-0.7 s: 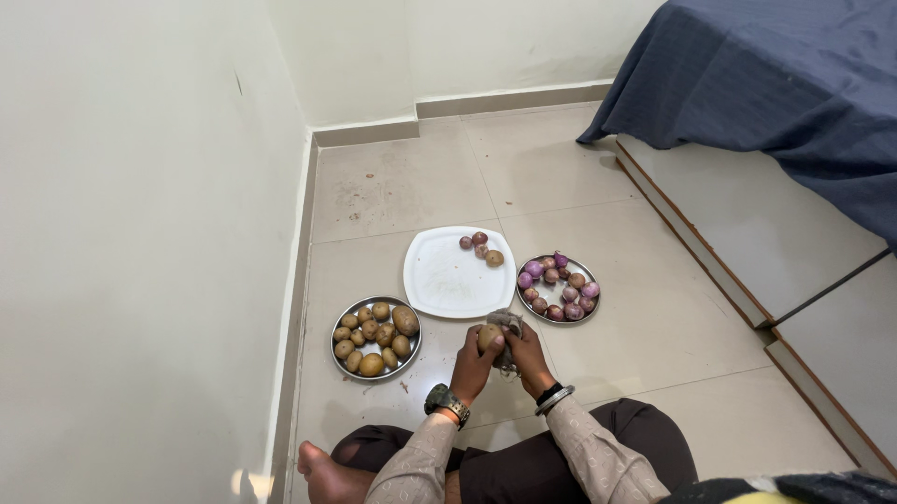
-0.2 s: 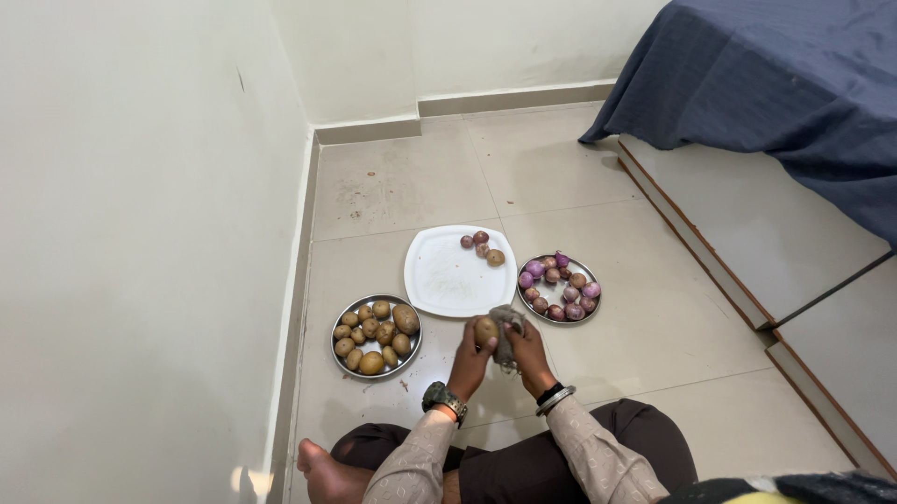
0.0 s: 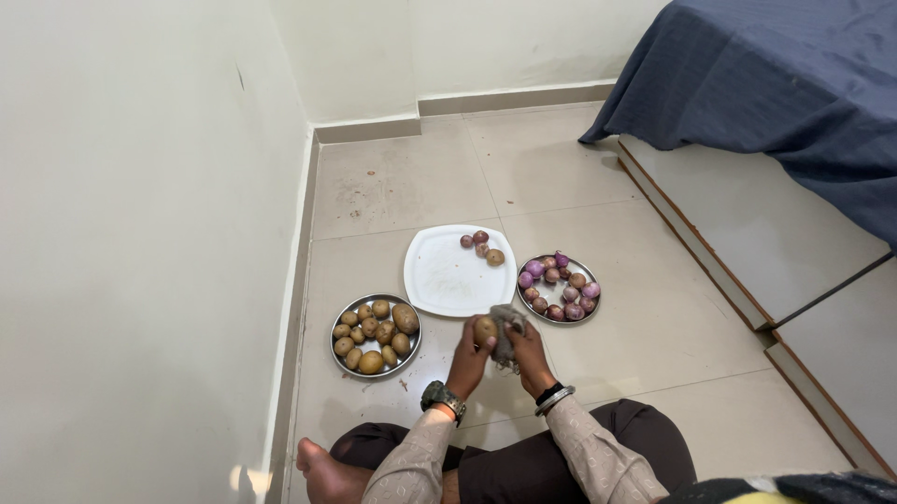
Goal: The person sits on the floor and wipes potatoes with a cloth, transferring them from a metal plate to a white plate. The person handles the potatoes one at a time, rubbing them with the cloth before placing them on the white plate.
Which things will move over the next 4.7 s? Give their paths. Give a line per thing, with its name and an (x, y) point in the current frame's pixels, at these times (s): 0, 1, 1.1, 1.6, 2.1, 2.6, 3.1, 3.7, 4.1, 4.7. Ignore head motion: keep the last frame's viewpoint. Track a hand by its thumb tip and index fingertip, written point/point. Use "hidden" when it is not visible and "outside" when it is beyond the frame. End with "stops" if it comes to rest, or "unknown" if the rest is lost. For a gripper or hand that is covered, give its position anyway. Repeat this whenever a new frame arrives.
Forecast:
brown potato: (485, 330) (461, 329) (479, 333) (469, 331) (455, 325) (449, 322) (475, 327) (482, 329) (481, 330) (487, 336)
grey cloth: (503, 332) (486, 343) (500, 333) (490, 336) (479, 347) (480, 351) (499, 337) (504, 328) stops
left hand: (490, 335)/(479, 315) (465, 321)/(467, 331) (481, 326)/(484, 341) (465, 322)/(477, 336) (446, 314)/(462, 334) (452, 314)/(460, 326) (487, 328)/(484, 326) (497, 336)/(488, 326) (497, 341)/(484, 322) (499, 352)/(487, 321)
right hand: (506, 325)/(500, 317) (489, 333)/(484, 325) (502, 324)/(496, 316) (493, 329)/(487, 318) (482, 339)/(477, 335) (481, 342)/(474, 335) (499, 328)/(494, 318) (505, 324)/(502, 314) stops

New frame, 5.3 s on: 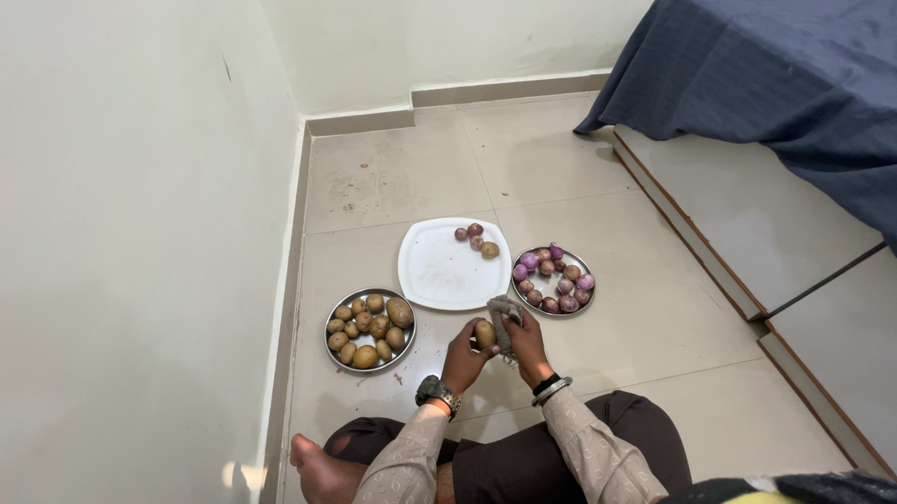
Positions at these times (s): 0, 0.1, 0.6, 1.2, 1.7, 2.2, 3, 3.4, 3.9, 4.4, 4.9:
brown potato: (485, 335) (484, 332) (482, 333) (488, 334) (469, 322) (445, 311) (479, 329) (448, 315) (449, 314) (470, 324) (482, 330)
grey cloth: (502, 323) (502, 323) (501, 323) (503, 321) (493, 329) (477, 340) (503, 324) (479, 341) (479, 340) (496, 329) (506, 325)
left hand: (496, 348)/(483, 320) (497, 345)/(485, 321) (493, 341)/(482, 319) (498, 343)/(488, 321) (482, 328)/(473, 314) (458, 313)/(452, 308) (487, 330)/(484, 321) (454, 314)/(455, 311) (458, 314)/(456, 310) (479, 326)/(476, 318) (489, 332)/(487, 324)
right hand: (505, 315)/(500, 306) (506, 315)/(501, 307) (504, 314)/(498, 305) (508, 312)/(503, 303) (493, 321)/(488, 311) (478, 331)/(473, 325) (508, 312)/(502, 305) (481, 327)/(475, 321) (483, 327)/(477, 320) (500, 319)/(495, 310) (512, 312)/(507, 305)

